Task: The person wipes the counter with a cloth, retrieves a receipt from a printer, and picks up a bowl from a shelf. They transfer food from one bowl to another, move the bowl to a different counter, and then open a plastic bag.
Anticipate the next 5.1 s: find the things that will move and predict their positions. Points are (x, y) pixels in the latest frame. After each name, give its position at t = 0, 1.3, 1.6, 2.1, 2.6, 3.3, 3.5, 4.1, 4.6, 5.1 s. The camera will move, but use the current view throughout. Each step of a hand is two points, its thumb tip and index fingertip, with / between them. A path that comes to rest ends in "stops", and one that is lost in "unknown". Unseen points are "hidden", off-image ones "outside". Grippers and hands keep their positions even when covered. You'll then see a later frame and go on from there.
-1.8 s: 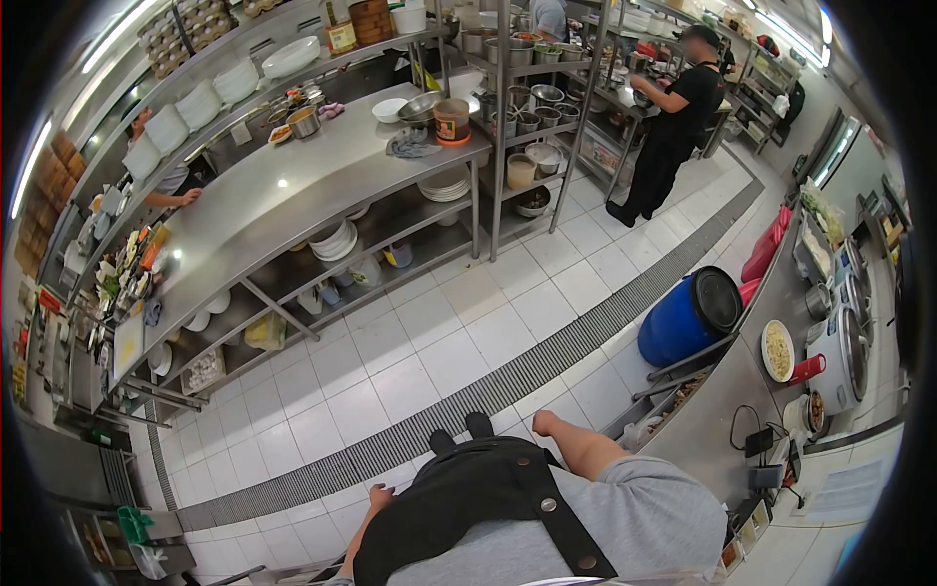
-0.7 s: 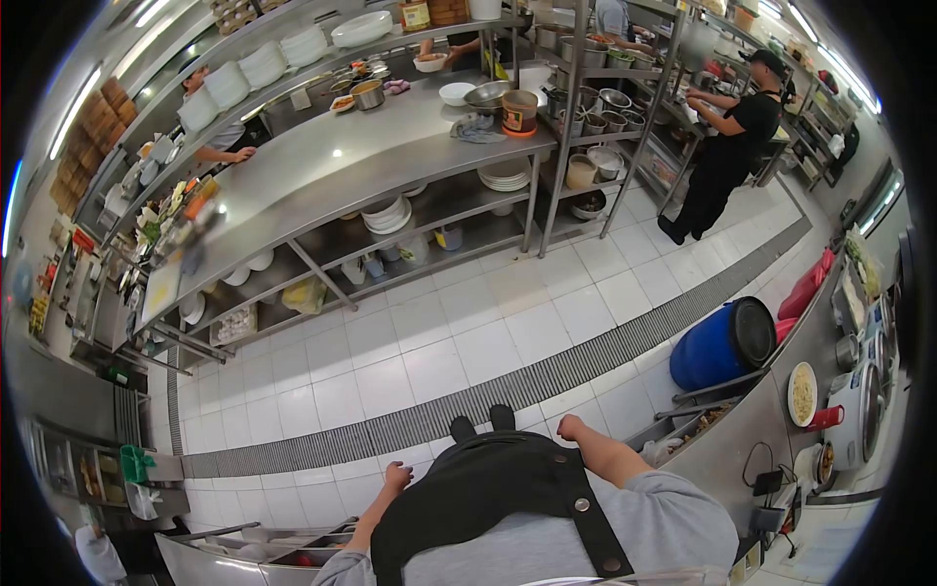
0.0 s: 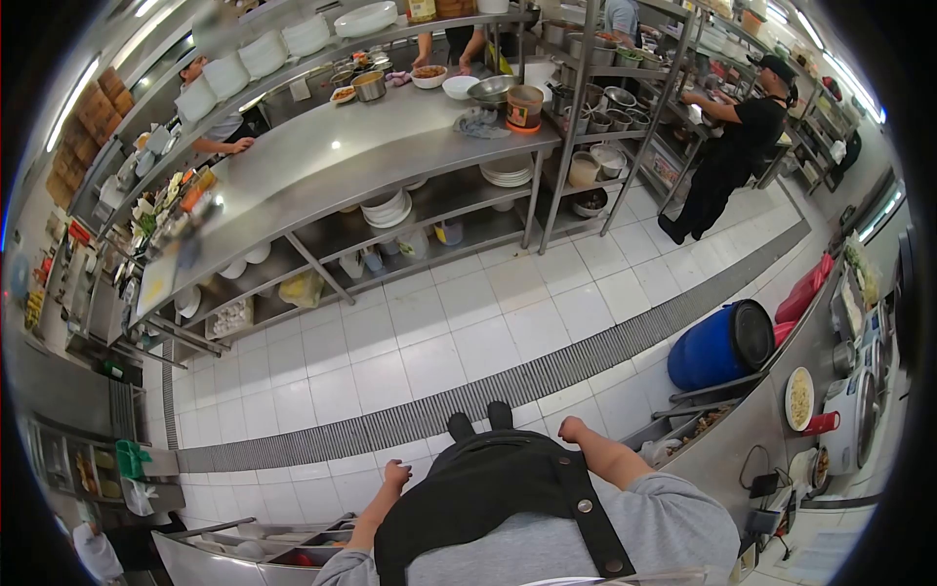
white bowl of braised chicken feet: (429, 75) (429, 75) (429, 75) (429, 75) (440, 73) (428, 95) (427, 101) (431, 102) (492, 104) (612, 182)
left hand: (409, 469)/(400, 460) (415, 238)/(417, 239) (434, 136)/(438, 137) (416, 76)/(416, 80) (423, 75)/(419, 79) (408, 103)/(410, 107) (407, 108)/(410, 111) (413, 101)/(417, 109) (471, 95)/(472, 105) (600, 150)/(592, 164)
right hand: (561, 437)/(562, 435) (574, 329)/(574, 330) (603, 289)/(604, 292) (552, 287)/(552, 290) (535, 232)/(537, 239) (448, 97)/(449, 102) (445, 110)/(444, 114) (448, 110)/(446, 114) (507, 120)/(510, 126) (623, 210)/(616, 219)

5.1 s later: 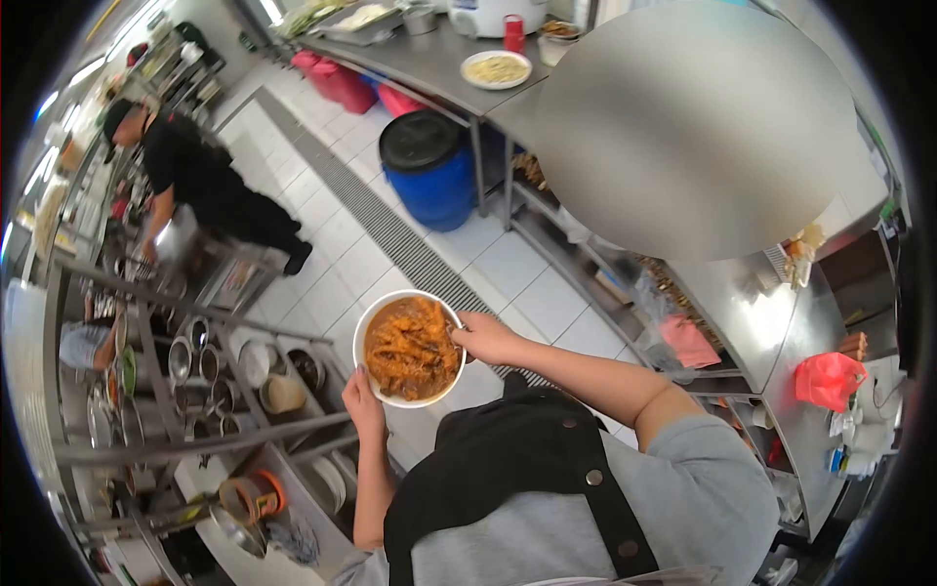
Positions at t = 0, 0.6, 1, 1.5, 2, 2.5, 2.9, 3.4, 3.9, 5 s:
white bowl of braised chicken feet: (410, 349) (559, 138) (550, 99) (549, 91) (554, 79) (553, 66) (540, 57) (532, 51) stops
red drink bottle: (514, 32) (514, 32) (514, 32) (514, 32) (514, 32) (520, 28) (500, 30) (484, 32) stops
left hand: (362, 368)/(377, 373) (523, 114)/(526, 128) (527, 71)/(531, 82) (540, 37)/(547, 48) (554, 34)/(558, 42) (532, 23)/(515, 13) (512, 24)/(494, 17) (480, 29)/(460, 28) (475, 273)/(467, 276) (500, 511)/(516, 509)
right hand: (457, 333)/(457, 335) (594, 140)/(584, 145) (572, 106)/(567, 109) (564, 96)/(563, 98) (565, 83)/(570, 85) (562, 68)/(566, 69) (546, 59)/(545, 63) (537, 63)/(533, 69) (528, 116)/(527, 118) (499, 377)/(495, 375)

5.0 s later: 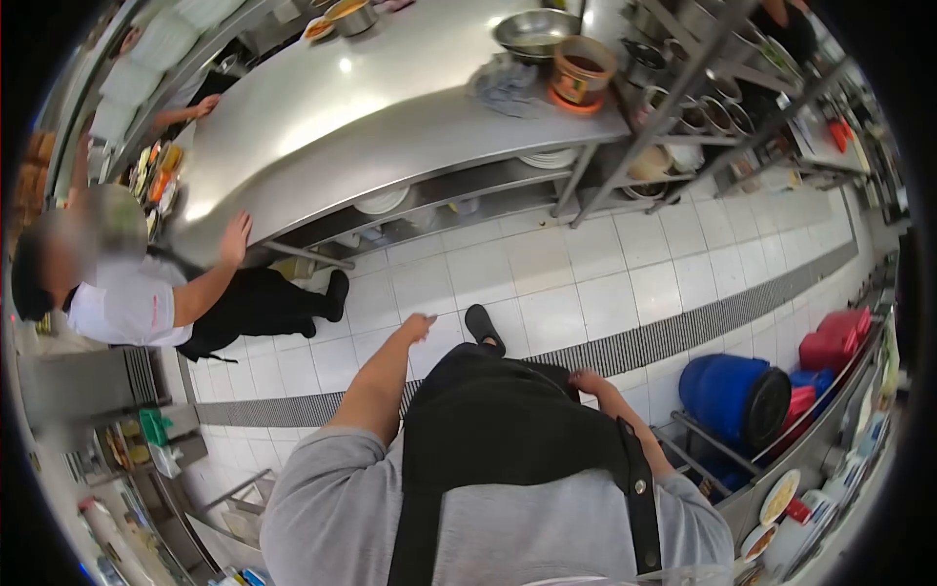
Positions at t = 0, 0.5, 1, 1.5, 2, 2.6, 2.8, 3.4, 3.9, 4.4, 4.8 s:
empty white plate: hidden outside outside outside outside (305, 125) (521, 158) (773, 446) (768, 531) (770, 543) (766, 542)
left hand: (436, 316)/(429, 330) (390, 318)/(387, 317) (363, 222)/(367, 234) (396, 306)/(395, 316) (382, 296)/(383, 305) (293, 97)/(339, 68) (479, 105)/(512, 120) (766, 409)/(765, 421) (787, 518)/(786, 510) (783, 532)/(784, 522) (780, 535)/(782, 522)
right hand: (568, 382)/(570, 378) (400, 134)/(397, 128) outside outside outside (397, 136)/(384, 97) (627, 207)/(654, 178) (777, 487)/(784, 493) (754, 547)/(744, 553) (762, 558)/(752, 563) (758, 559)/(749, 560)

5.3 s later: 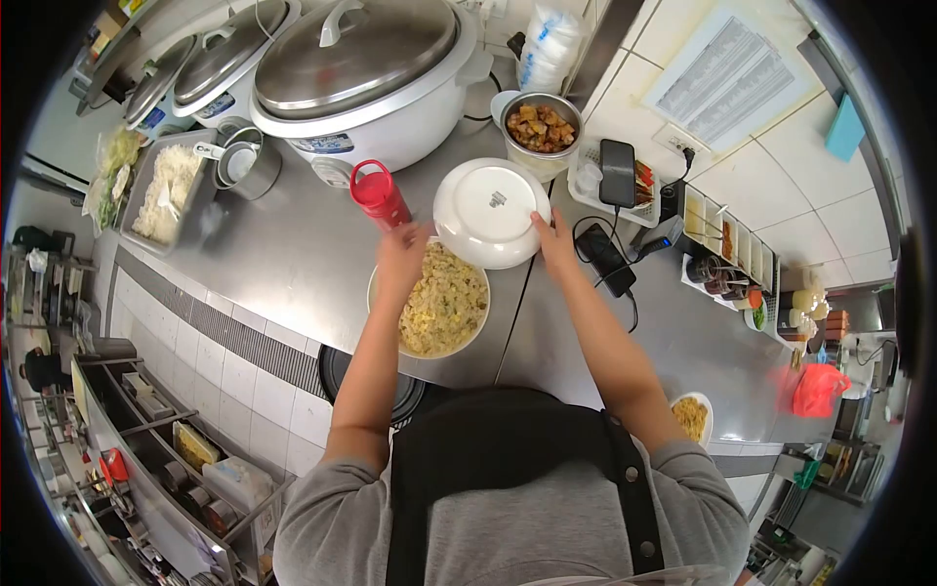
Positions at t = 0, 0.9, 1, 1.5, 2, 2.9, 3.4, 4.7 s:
white plate of fried rice: (432, 300) (391, 302) stops
white plate of noodles: (690, 419) (690, 419) (690, 419) (690, 419) (705, 390) (691, 362) stops
left hand: (429, 227)/(422, 236) (349, 327)/(339, 318) (345, 332)/(327, 331) (652, 452)/(651, 443) (678, 428)/(677, 415) (739, 501)/(737, 500) (748, 448)/(745, 445) (619, 522)/(621, 524)
right hand: (535, 215)/(552, 212) (560, 344)/(567, 335) (575, 377)/(575, 369) (605, 492)/(605, 491) (542, 544)/(534, 552) (657, 524)/(652, 525) (693, 503)/(691, 505) (743, 241)/(744, 238)

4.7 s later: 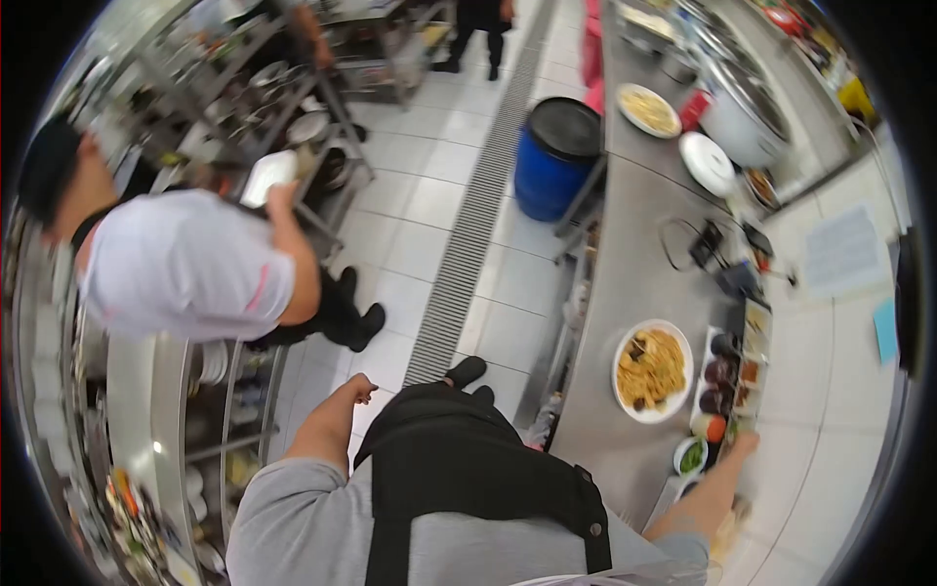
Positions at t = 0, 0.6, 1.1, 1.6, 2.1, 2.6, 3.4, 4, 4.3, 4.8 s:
white bowl of saucy braised chicken feet: hidden (160, 272) (160, 272) (160, 272) (157, 273) (156, 284) (163, 304) (160, 287) (183, 264) (267, 262)
left hand: (377, 387)/(371, 393) (380, 400)/(376, 405) (331, 390)/(330, 396) (185, 306)/(189, 302) (158, 286)/(163, 285) (155, 302)/(160, 301) (157, 324)/(164, 322) (151, 304)/(156, 304) (168, 276)/(173, 278) (242, 258)/(248, 262)
right hand: (745, 428)/(745, 433) (725, 439)/(729, 442) (740, 426)/(745, 430) (554, 337)/(574, 328) (329, 337)/(333, 310) (361, 325)/(368, 322) (162, 279)/(170, 284) (167, 254)/(177, 266) (230, 248)/(234, 257) (354, 337)/(359, 350)

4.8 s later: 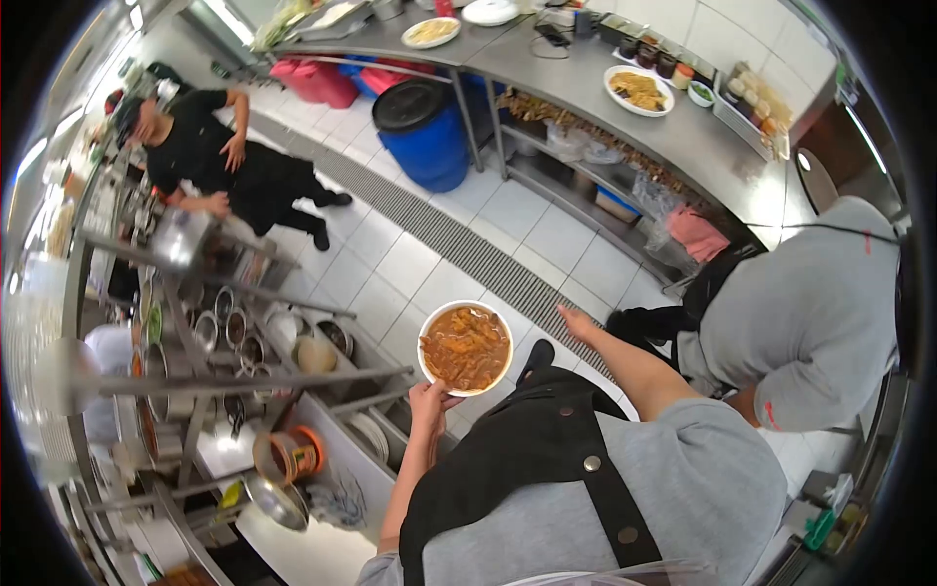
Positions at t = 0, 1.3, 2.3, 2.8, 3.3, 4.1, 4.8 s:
white bowl of saucy braised chicken feet: (466, 349) (579, 69) (590, 69) stops
left hand: (444, 386)/(450, 384) (571, 77)/(570, 82) (809, 306)/(807, 309) (845, 335)/(842, 333) (845, 315)/(842, 316) (847, 314)/(843, 313) (883, 291)/(885, 276)
right hand: (560, 306)/(566, 319) (662, 347)/(654, 364) (772, 358)/(759, 367) (865, 359)/(861, 359) unknown

